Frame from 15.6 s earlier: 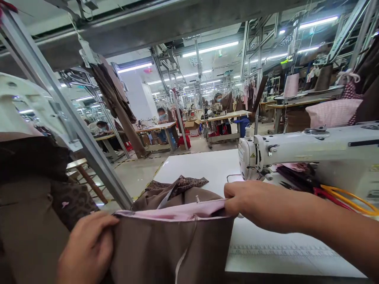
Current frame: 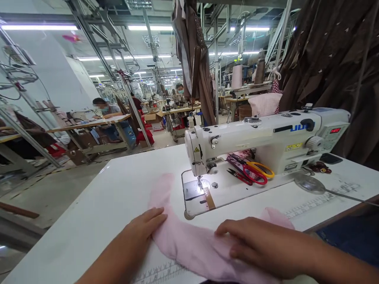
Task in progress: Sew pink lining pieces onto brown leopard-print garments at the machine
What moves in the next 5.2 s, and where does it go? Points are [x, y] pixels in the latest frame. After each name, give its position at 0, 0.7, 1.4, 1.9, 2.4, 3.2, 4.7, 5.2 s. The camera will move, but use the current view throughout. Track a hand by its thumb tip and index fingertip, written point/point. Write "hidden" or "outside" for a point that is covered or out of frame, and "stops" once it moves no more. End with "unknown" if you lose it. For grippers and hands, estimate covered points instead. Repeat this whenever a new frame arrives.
pink lining piece: [201, 248] [204, 240] [207, 222] [207, 213] [207, 213] [213, 227] [209, 223] [206, 218]
left hand: [148, 226]/[166, 216] [180, 207]/[182, 198] [198, 198]/[202, 191] [199, 198]/[201, 190] [199, 201]/[200, 189] [201, 199]/[203, 190] [202, 205]/[205, 195] [197, 202]/[201, 194]

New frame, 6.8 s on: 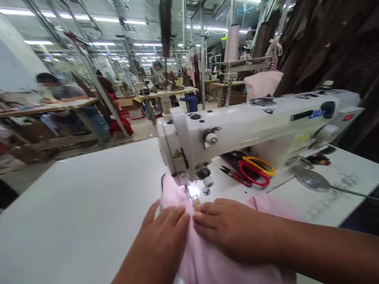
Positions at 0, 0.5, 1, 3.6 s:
pink lining piece: [210, 259] [218, 252] [216, 249] [194, 227]
left hand: [181, 225]/[193, 221] [177, 224]/[192, 209] [181, 227]/[192, 210] [185, 221]/[188, 211]
right hand: [207, 237]/[197, 229] [206, 226]/[199, 221] [207, 222]/[200, 219] [205, 241]/[202, 233]

